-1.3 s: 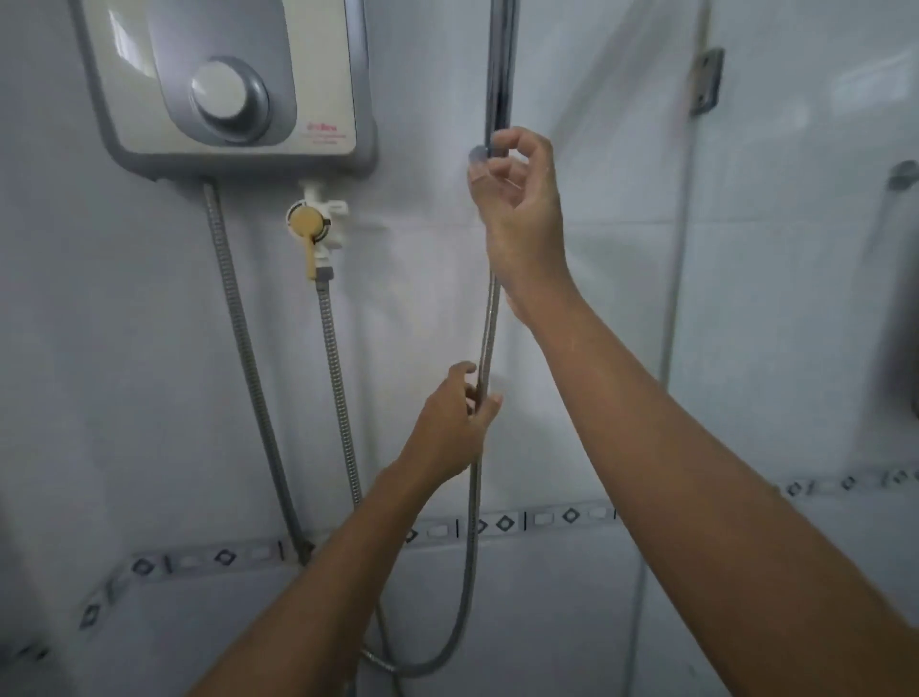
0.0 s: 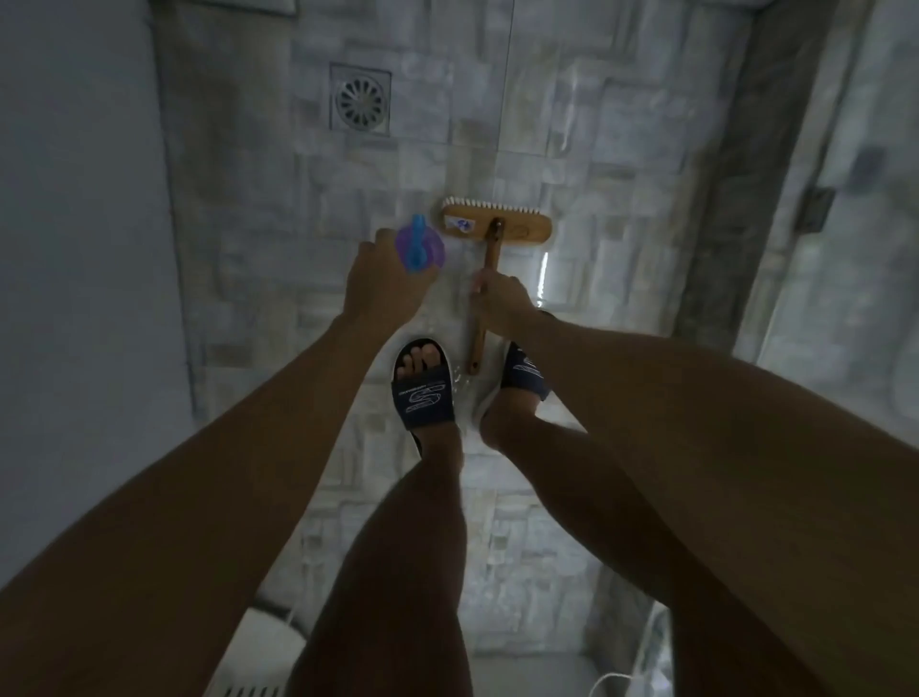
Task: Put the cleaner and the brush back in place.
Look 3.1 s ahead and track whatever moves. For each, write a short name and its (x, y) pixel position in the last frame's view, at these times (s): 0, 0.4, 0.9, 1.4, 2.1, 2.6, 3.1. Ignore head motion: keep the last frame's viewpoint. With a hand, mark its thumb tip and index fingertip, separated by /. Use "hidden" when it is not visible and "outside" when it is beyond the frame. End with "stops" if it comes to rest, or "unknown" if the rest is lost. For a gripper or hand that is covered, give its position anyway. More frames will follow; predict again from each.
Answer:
purple spray bottle with blue trigger: (419, 246) (417, 248) (115, 276) hidden hidden hidden hidden
wooden scrub brush with handle: (492, 247) (498, 240) (551, 11) hidden hidden hidden hidden
left hand: (437, 266)/(396, 241) (415, 260)/(406, 271) (161, 339)/(26, 443) unknown
right hand: (474, 296)/(470, 297) (486, 266)/(476, 268) (559, 103)/(533, 98) unknown

